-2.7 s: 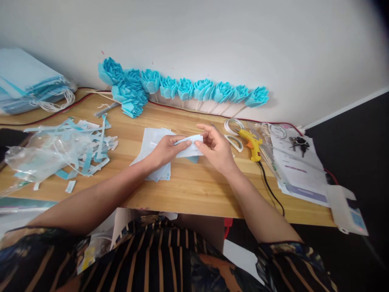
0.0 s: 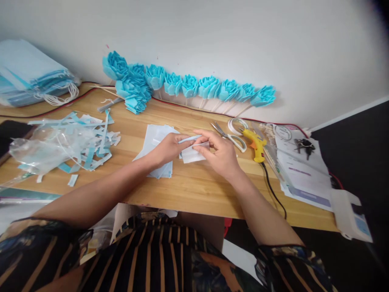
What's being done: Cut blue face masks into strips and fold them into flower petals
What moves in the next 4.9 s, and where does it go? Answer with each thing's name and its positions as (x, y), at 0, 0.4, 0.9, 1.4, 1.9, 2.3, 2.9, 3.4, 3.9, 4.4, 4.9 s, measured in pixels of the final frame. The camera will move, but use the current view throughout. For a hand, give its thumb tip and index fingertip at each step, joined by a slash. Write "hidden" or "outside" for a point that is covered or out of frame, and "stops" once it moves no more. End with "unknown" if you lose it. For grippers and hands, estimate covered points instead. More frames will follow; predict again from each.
stack of folded mask pieces: (190, 140) (193, 149) (194, 150) (196, 147) (198, 143) (195, 145) (170, 111) (167, 109) (184, 127) (193, 135) (193, 143)
small whitish mask piece: (172, 143) (172, 143) (172, 143) (172, 143) (172, 143) (172, 143) (172, 143) (162, 137) (180, 164) (191, 149) (191, 153)
flat pale blue mask sheet: (156, 150) (156, 150) (156, 150) (156, 150) (156, 150) (156, 150) (156, 150) (156, 150) (169, 171) (193, 183) (193, 183)
left hand: (197, 141)/(199, 147) (196, 138)/(189, 153) (198, 137)/(198, 152) (199, 142)/(199, 152) (198, 139)/(197, 150) (195, 140)/(191, 146) (166, 103)/(163, 115) (163, 104)/(162, 114) (183, 123)/(181, 130) (193, 136)/(190, 145) (196, 141)/(191, 148)
right hand: (195, 146)/(190, 132) (197, 144)/(193, 130) (198, 144)/(192, 131) (202, 138)/(201, 123) (202, 136)/(201, 139) (196, 144)/(196, 139) (188, 145)/(183, 139) (172, 141)/(174, 141) (196, 160)/(190, 153) (197, 142)/(195, 127) (198, 142)/(193, 124)

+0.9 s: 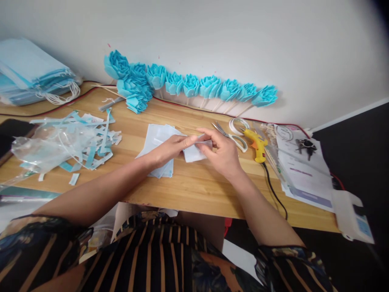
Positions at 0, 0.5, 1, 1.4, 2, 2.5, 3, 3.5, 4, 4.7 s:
stack of folded mask pieces: (195, 150) (197, 146) (199, 143) (196, 145) (171, 110) (168, 109) (185, 127) (194, 134) (194, 142) (195, 149)
small whitish mask piece: (173, 143) (173, 143) (173, 143) (173, 143) (173, 143) (163, 136) (181, 163) (193, 149) (192, 153) hidden
flat pale blue mask sheet: (157, 148) (157, 148) (157, 148) (157, 148) (157, 148) (157, 148) (170, 170) (194, 182) stops
left hand: (200, 137)/(199, 151) (200, 142)/(200, 152) (199, 139)/(198, 150) (196, 140)/(192, 146) (167, 103)/(164, 114) (165, 104)/(163, 113) (184, 122)/(182, 129) (194, 136)/(191, 145) (197, 140)/(192, 148) (198, 146)/(195, 151)
right hand: (199, 144)/(193, 130) (203, 138)/(202, 123) (203, 136)/(202, 138) (197, 144)/(197, 138) (189, 145)/(184, 139) (173, 141)/(175, 141) (197, 160)/(191, 152) (198, 142)/(196, 127) stops

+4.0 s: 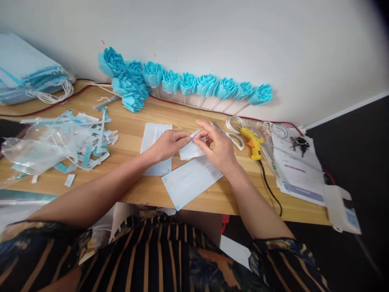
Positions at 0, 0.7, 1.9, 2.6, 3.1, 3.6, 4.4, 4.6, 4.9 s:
left hand: (194, 139)/(190, 147) (196, 145)/(193, 150) (193, 137)/(193, 142) (189, 132)/(191, 126) (192, 133)/(188, 138) (192, 130)/(187, 134) (193, 132)/(190, 133) (189, 135)/(190, 138) (184, 137)/(191, 141)
right hand: (196, 140)/(192, 122) (197, 141)/(191, 125) (196, 138)/(195, 125) (196, 141)/(193, 141) (194, 141)/(193, 126) (197, 135)/(200, 134) (198, 137)/(197, 135) (201, 135)/(200, 137) (203, 131)/(195, 134)

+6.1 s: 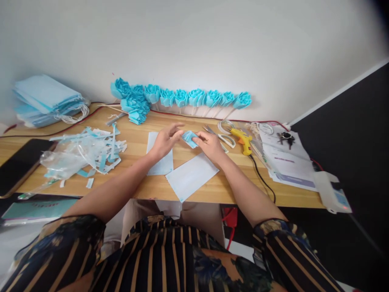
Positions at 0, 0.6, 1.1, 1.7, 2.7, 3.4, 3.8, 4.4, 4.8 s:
stack of folded mask pieces: (190, 139) (198, 138) (193, 141) (192, 141) (187, 140) (192, 139) (189, 140) (189, 141) (186, 137)
left hand: (185, 132)/(184, 129) (178, 130)/(181, 129) (183, 132)/(184, 130) (189, 140)/(185, 144) (188, 135)/(180, 136) (180, 126)/(187, 132) (185, 133)/(191, 132) (187, 139)/(190, 136) (187, 133)/(185, 137)
right hand: (192, 139)/(193, 142) (202, 139)/(197, 136) (194, 143)/(190, 142) (192, 140)/(190, 138) (189, 140)/(190, 142) (195, 135)/(196, 143) (193, 137)/(193, 144) (193, 137)/(191, 144) (199, 132)/(191, 141)

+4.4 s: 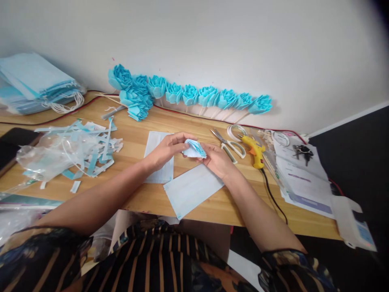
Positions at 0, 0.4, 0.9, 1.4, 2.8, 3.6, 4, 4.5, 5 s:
left hand: (193, 146)/(197, 142) (193, 139)/(190, 143) (195, 144)/(192, 145) (188, 147)/(192, 154) (195, 147)/(191, 142) (189, 143)/(194, 144) (194, 148)/(190, 152) (190, 147)/(185, 152) (196, 146)/(186, 154)
right hand: (200, 144)/(197, 151) (208, 139)/(196, 147) (200, 146)/(199, 144) (203, 144)/(197, 145) (199, 147)/(200, 146) (196, 149)/(194, 147) (196, 148)/(196, 152) (196, 149)/(194, 153) (195, 150)/(191, 145)

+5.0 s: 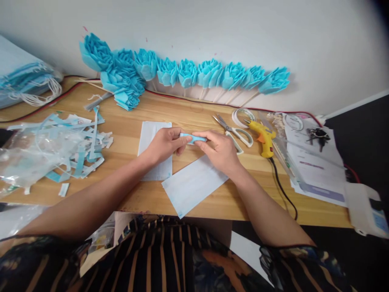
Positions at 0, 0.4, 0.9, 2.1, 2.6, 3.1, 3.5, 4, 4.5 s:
left hand: (195, 137)/(184, 147) (189, 139)/(184, 147) (191, 136)/(185, 144) (191, 138)/(181, 147) (190, 137)/(181, 146) (193, 137)/(184, 145) (192, 140)/(184, 148) (193, 129)/(185, 141) (192, 133)/(187, 134)
right hand: (195, 141)/(190, 136) (193, 142)/(190, 143) (194, 140)/(196, 149) (192, 143)/(199, 154) (192, 145)/(195, 151) (196, 138)/(198, 150) (193, 142)/(201, 155) (195, 141)/(192, 129) (193, 144)/(191, 130)

